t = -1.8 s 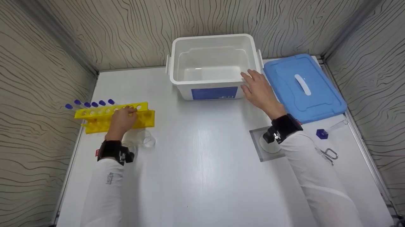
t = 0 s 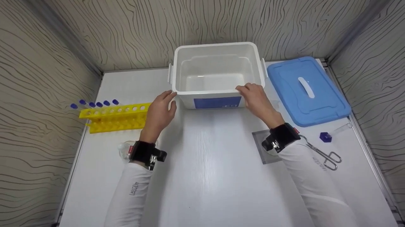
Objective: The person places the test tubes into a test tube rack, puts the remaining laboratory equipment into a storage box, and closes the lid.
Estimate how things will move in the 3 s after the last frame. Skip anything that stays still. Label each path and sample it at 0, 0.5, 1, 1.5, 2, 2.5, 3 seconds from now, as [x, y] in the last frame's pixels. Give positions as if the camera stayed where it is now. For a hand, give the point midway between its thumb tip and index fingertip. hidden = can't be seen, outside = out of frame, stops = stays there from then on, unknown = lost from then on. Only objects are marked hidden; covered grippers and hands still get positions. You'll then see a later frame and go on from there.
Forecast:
white plastic storage box: [216, 75] [216, 81] [214, 86] [214, 88] [215, 90] [214, 94] [214, 97]
left hand: [181, 102] [183, 95] [181, 91] [182, 91] [182, 94] [182, 98] [182, 101]
right hand: [243, 96] [242, 104] [241, 109] [241, 113] [241, 115] [245, 109] [257, 87]

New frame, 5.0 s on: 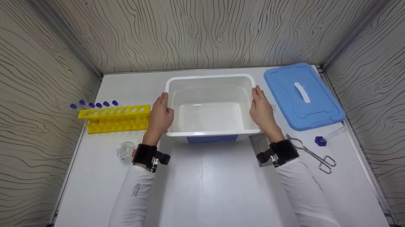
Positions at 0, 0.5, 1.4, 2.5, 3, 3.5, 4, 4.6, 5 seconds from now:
small clear beaker: hidden [149, 143] [151, 139] [149, 135] [145, 121] [157, 101] [177, 106] [180, 118] [182, 123]
left hand: [174, 104] [165, 111] [160, 139] [155, 136] [150, 122] [166, 104] [185, 110] [186, 123] [186, 130]

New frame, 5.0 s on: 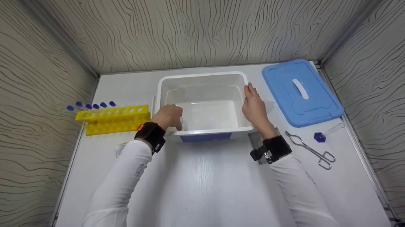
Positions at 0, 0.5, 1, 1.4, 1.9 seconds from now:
left hand: [185, 129] [180, 132] [182, 133] [183, 133] [183, 111]

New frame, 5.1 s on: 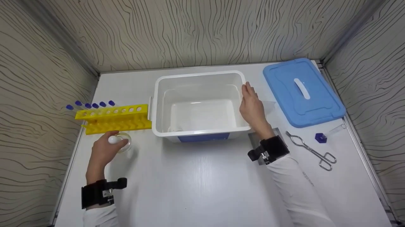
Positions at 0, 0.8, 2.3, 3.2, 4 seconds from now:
glass alcohol lamp with white cap: [121, 141] [129, 110] [197, 117] [196, 128] [194, 127]
left hand: [129, 141] [139, 111] [206, 123] [201, 134] [206, 112]

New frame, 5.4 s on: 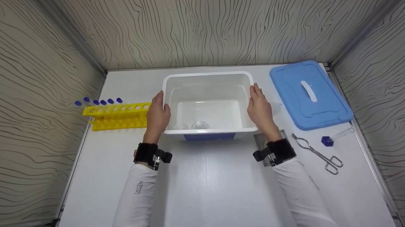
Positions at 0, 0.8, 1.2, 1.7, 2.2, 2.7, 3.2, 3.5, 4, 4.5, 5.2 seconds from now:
clear plastic funnel: [276, 108] [276, 108] [276, 108] [276, 108] [269, 111] [273, 103] [273, 88] [270, 77] [250, 78] [242, 90] [239, 99]
right hand: [257, 97] [273, 98] [278, 104] [279, 109] [279, 113] [283, 105] [285, 92] [283, 82] [262, 82] [249, 91] [242, 99]

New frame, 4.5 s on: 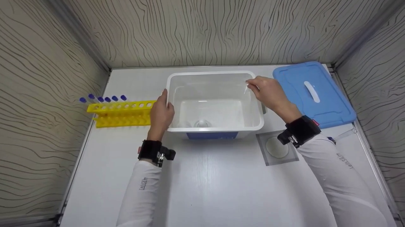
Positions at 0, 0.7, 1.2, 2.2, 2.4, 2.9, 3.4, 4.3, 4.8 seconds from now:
clear plastic funnel: [246, 88] [242, 98] [239, 103] [232, 107] [230, 111] stops
right hand: [252, 90] [245, 99] [243, 106] [247, 107] [242, 107] [243, 94] [277, 90] [273, 136] [274, 146]

